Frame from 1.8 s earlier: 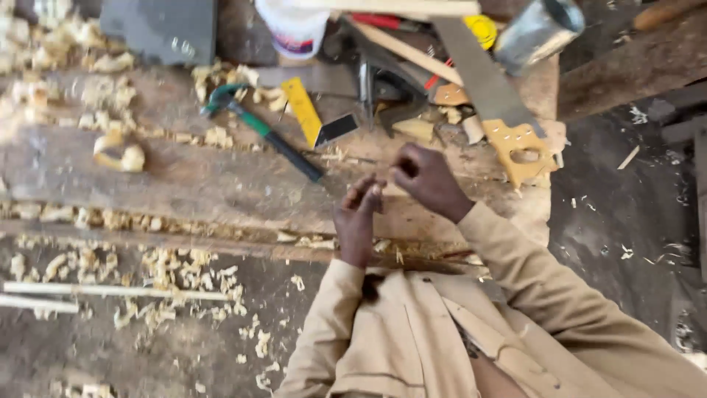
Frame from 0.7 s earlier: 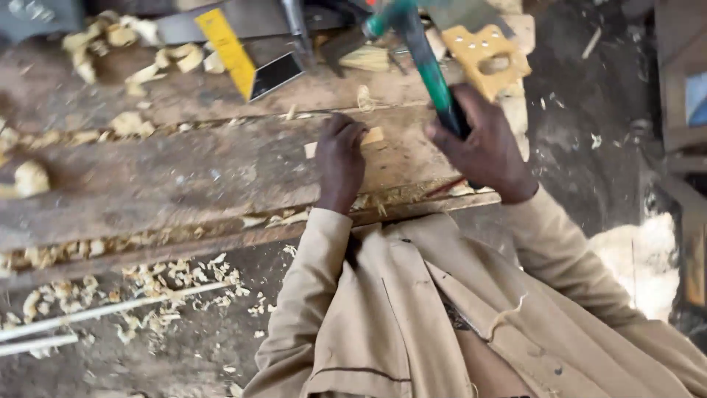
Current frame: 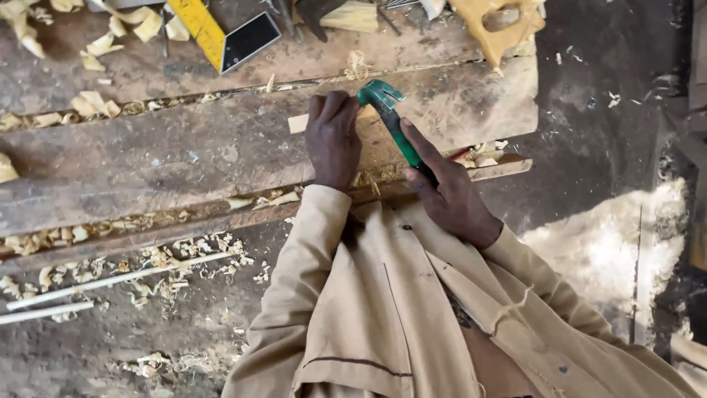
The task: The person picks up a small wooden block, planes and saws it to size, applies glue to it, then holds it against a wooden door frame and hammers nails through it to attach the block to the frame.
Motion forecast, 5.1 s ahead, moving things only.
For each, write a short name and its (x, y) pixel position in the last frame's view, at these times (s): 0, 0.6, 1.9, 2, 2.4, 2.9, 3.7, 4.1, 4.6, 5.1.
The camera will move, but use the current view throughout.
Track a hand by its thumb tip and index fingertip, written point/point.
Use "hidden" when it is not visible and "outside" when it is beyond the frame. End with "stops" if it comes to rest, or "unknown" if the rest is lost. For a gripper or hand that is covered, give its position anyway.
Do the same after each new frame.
green and black claw hammer: (400, 135) (408, 133) (506, 148) (502, 143) (480, 145) (398, 157) (349, 154) (351, 143) (367, 147) (423, 131)
small metal nail: hidden hidden hidden hidden hidden hidden (346, 125) (349, 120) (353, 114) (356, 109)
small metal nail: hidden hidden hidden hidden hidden (300, 134) (303, 128) (308, 122) (311, 119) hidden
left hand: (353, 103)/(360, 107) (358, 102)/(365, 109) (405, 40)/(413, 18) (413, 31)/(413, 32) (322, 79)/(320, 62) (295, 124)/(302, 119) (303, 119)/(302, 128) (299, 120)/(306, 126) (302, 118)/(310, 124) (332, 131)/(336, 95)
right hand: (411, 168)/(402, 122) (424, 165)/(417, 120) (504, 181)/(508, 137) (501, 178)/(506, 132) (483, 174)/(480, 131) (414, 183)/(403, 143) (371, 180)/(355, 134) (375, 171)/(360, 131) (385, 171)/(376, 131) (436, 165)/(437, 124)

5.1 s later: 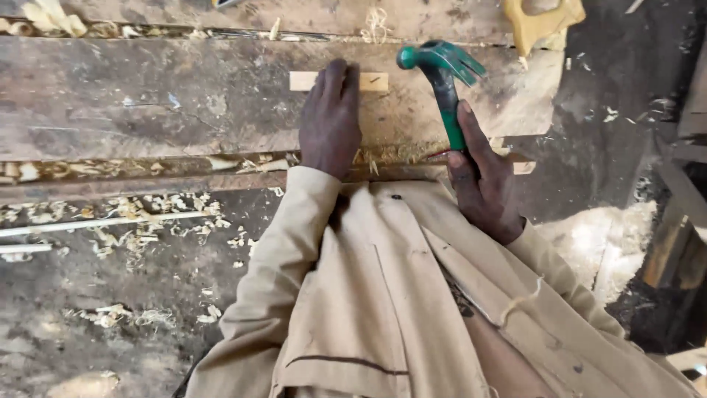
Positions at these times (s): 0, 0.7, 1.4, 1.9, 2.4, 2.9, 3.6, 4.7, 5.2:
green and black claw hammer: (450, 116) (459, 102) (341, 156) stops
small wooden block: (338, 82) (332, 88) (230, 116) (204, 111) (187, 92) (178, 69) (193, 86) (204, 133) (212, 133)
long wooden glue stick: hidden hidden hidden hidden outside outside (298, 25) (326, 94) (331, 143)
small metal nail: (376, 80) (372, 99) hidden hidden hidden hidden hidden hidden hidden
left hand: (341, 102)/(353, 61) (347, 114)/(354, 84) (235, 131)/(210, 112) (156, 104)/(159, 84) (123, 71)/(138, 46) (118, 50)/(133, 20) (143, 69)/(154, 27) (152, 126)/(155, 83) (168, 128)/(169, 90)
right hand: (456, 157)/(464, 111) (459, 135)/(459, 90) unknown

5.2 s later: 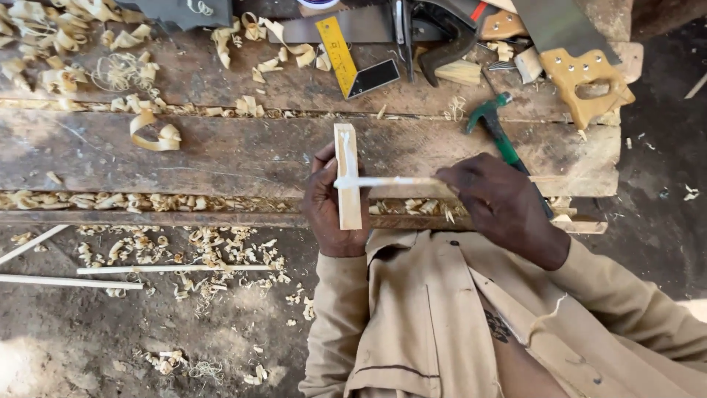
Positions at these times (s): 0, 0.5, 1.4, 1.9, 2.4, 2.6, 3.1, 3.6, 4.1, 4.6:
small wooden block: (348, 177) (352, 183) (347, 193) (345, 193) (343, 191) (355, 203) (367, 210) (356, 210) (341, 223) (327, 298)
long wooden glue stick: (442, 181) (460, 205) (458, 212) (455, 210) (449, 234) (462, 182) (462, 186) (449, 187) (452, 81) hidden
left hand: (333, 168)/(335, 146) (339, 174)/(342, 153) (334, 183)/(335, 161) (332, 185)/(333, 162) (331, 182)/(333, 160) (341, 191)/(345, 169) (351, 200)/(347, 182) (343, 196)/(346, 179) (328, 215)/(320, 202) (325, 301)/(314, 308)
right hand: (454, 196)/(439, 188) (465, 206)/(442, 202) (467, 218)/(445, 208) (461, 216)/(440, 208) (456, 234)/(438, 217) (473, 195)/(460, 172) (473, 199)/(463, 178) (455, 194)/(444, 169) (474, 107)/(461, 118) (442, 59)/(447, 44)

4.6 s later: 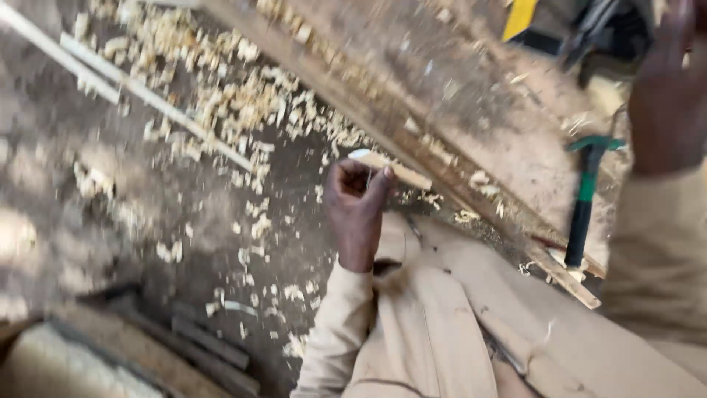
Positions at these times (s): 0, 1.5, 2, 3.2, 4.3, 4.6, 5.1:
green and black claw hammer: (585, 190) outside outside outside outside outside outside
small wooden block: (391, 169) outside outside outside outside stops
left hand: (388, 170)/(370, 170) outside outside outside outside outside outside
right hand: (639, 35)/(671, 16) outside outside outside outside outside outside

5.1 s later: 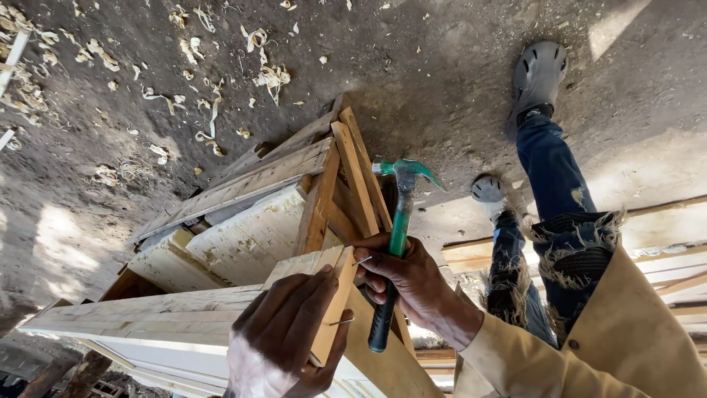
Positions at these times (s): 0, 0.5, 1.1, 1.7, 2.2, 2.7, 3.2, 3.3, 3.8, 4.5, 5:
green and black claw hammer: (397, 241) (397, 249) (393, 249) (399, 242) (451, 295) (487, 308) (499, 296) (440, 312) (480, 292) (415, 308) (417, 310)
small wooden block: (333, 304) (334, 303) (333, 302) (338, 307) (354, 317) (350, 314) (348, 315) (347, 313) (344, 309) (342, 312) (330, 313)
small metal nail: (362, 260) (362, 261) (361, 259) (368, 261) (377, 276) (375, 271) (373, 273) (372, 271) (366, 265) (358, 269) (352, 272)
left hand: (345, 309)/(334, 281) (347, 309)/(341, 281) (345, 304)/(342, 281) (346, 309)/(345, 288) (356, 314)/(352, 293) (353, 312)/(349, 290) (351, 315)/(345, 292) (350, 313)/(345, 290) (344, 306)/(343, 288) (343, 310)/(339, 287) (361, 324)/(326, 292)
right hand: (361, 259)/(355, 254) (363, 264)/(349, 246) (357, 258)/(349, 249) (373, 256)/(360, 247) (468, 326)/(440, 327) (499, 358)/(501, 299) (508, 341)/(511, 275) (465, 349)/(442, 287) (501, 335)/(486, 271) (435, 339)/(415, 291) (425, 343)/(400, 308)

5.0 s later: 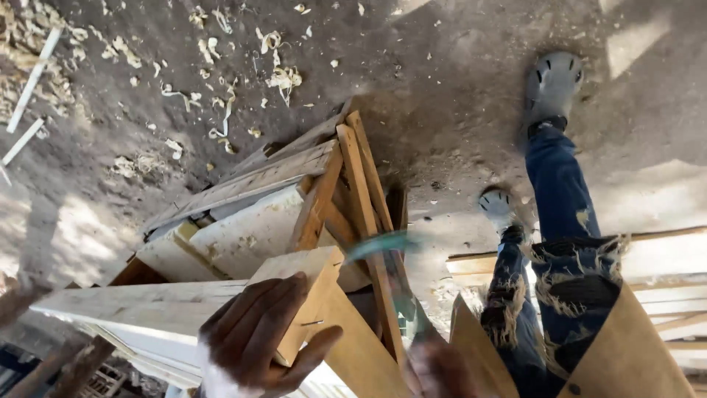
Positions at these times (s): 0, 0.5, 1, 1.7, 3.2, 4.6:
green and black claw hammer: (411, 312) (494, 293) (392, 304) (445, 362) outside (387, 383)
small metal nail: (312, 323) (319, 314) (304, 306) (310, 287) stops
left hand: (342, 320)/(306, 283) (314, 379)/(285, 307) (257, 393)/(271, 329) (315, 368)/(285, 338) (314, 358)/(278, 331) (193, 327)/(229, 309)
right hand: (416, 347)/(394, 309) (493, 335)/(512, 263) (408, 341)/(404, 285) outside/(461, 333) outside/(509, 350) outside/(398, 347)

